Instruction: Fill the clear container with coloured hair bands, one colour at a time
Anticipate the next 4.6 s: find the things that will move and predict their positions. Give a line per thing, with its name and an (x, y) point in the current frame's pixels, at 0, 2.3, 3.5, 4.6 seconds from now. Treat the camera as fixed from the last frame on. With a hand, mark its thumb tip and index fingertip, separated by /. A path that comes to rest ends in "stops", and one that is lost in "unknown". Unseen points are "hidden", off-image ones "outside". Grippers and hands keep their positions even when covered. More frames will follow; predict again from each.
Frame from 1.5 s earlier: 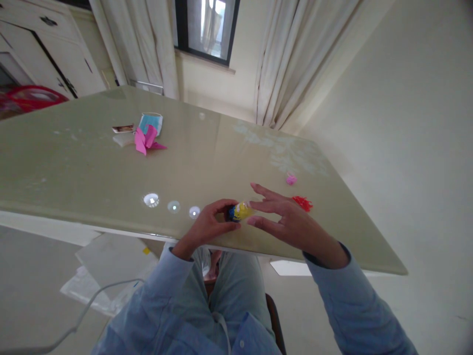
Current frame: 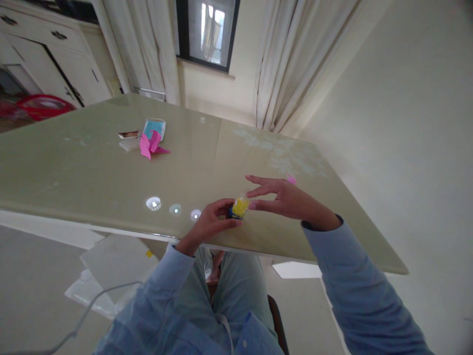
small clear container: (238, 208) hidden (333, 214) (330, 215)
left hand: (242, 224)/(240, 204) (322, 194)/(328, 192) (300, 209)/(301, 204) (303, 194)/(301, 195)
right hand: (250, 206)/(244, 197) (270, 193)/(267, 185) (329, 214)/(329, 208) (327, 213)/(327, 210)

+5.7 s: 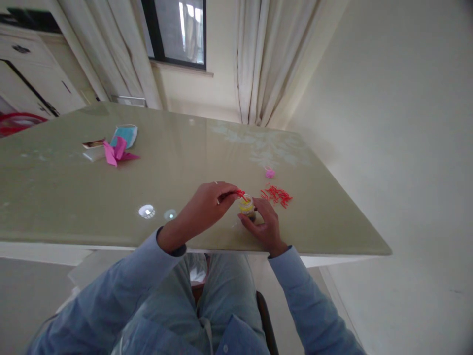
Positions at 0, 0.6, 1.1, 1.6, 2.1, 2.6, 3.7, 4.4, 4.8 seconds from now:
small clear container: (246, 207) (247, 209) (249, 208) (252, 208) (253, 209) (251, 208) (222, 198) stops
bunch of red hair bands: (241, 194) (248, 202) (250, 201) (255, 200) (255, 201) (254, 202) (223, 188) stops
left hand: (238, 196)/(241, 198) (239, 201)/(238, 209) (245, 192)/(247, 196) (254, 192)/(259, 192) (254, 209)/(260, 202) (253, 230)/(251, 196) (227, 215)/(223, 200) stops
right hand: (241, 214)/(244, 201) (242, 214)/(245, 202) (243, 214)/(247, 205) (246, 214)/(249, 205) (248, 215)/(249, 205) (247, 218)/(247, 205) (289, 201)/(286, 191) (291, 195)/(287, 195) (290, 192)/(290, 194)

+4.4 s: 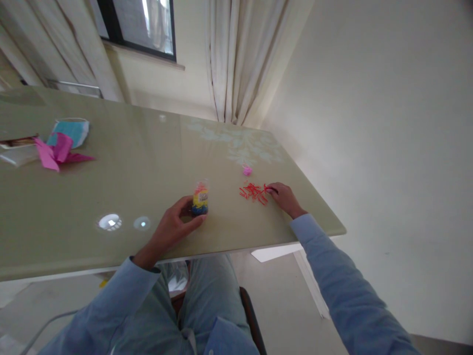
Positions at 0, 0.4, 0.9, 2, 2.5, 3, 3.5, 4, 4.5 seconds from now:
bunch of red hair bands: (201, 188) (200, 188) (201, 189) (209, 199) (209, 200) hidden hidden hidden hidden
bunch of red hair bands: (267, 189) (268, 186) (250, 188) (215, 187) (213, 189) (210, 191) (209, 193) (207, 193) (211, 195)
right hand: (268, 190)/(264, 191) (266, 188)/(267, 189) (252, 191)/(252, 192) (216, 190)/(218, 195) (217, 192)/(219, 198) (218, 189)/(213, 197) (215, 189)/(216, 191) (210, 190)/(204, 194) (211, 194)/(206, 187)

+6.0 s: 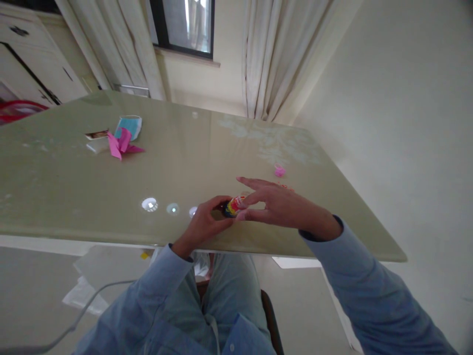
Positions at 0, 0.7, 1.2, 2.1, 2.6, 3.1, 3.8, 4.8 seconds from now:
small clear container: (234, 206) (234, 205) (235, 205) (232, 202) (241, 195) (251, 199) (266, 205) (259, 211)
left hand: (236, 219)/(234, 201) (235, 219)/(234, 201) (236, 220)/(235, 201) (239, 217)/(227, 198) (229, 208)/(227, 205) (293, 195)/(304, 186) (268, 192)/(275, 182) (283, 192)/(289, 194)
right hand: (240, 218)/(237, 210) (243, 213)/(236, 202) (246, 206)/(241, 194) (233, 206)/(231, 195) (239, 198)/(239, 192) (235, 196)/(238, 190) (262, 212)/(264, 201) (255, 220)/(258, 208)

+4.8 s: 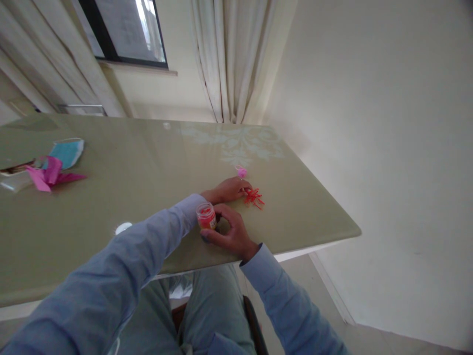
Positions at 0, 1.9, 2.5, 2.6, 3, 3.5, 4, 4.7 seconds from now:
bunch of red hair bands: (247, 192) (252, 194) (229, 180) (221, 178) (191, 184) (186, 193) (205, 188) (209, 197)
left hand: (245, 192)/(251, 193) (249, 195)/(252, 197) (233, 179)/(230, 178) (225, 179)/(222, 177) (195, 183)/(192, 182) (193, 190)/(191, 191) (202, 187)/(207, 189) (206, 198)/(210, 198)

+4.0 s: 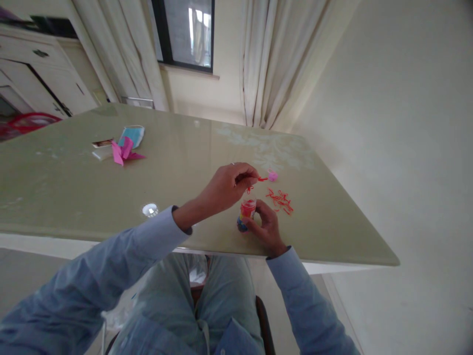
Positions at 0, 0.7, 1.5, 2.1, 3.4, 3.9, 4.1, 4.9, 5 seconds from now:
bunch of red hair bands: (255, 182) (256, 191) (248, 194) (247, 200) (248, 206) (251, 204) stops
left hand: (253, 181)/(257, 183) (253, 191)/(256, 192) (247, 194)/(249, 196) (245, 201)/(249, 208) (250, 213)/(252, 209) (248, 202)/(251, 202) (251, 201)/(253, 202) (247, 193)/(250, 196) (248, 193)/(252, 197)

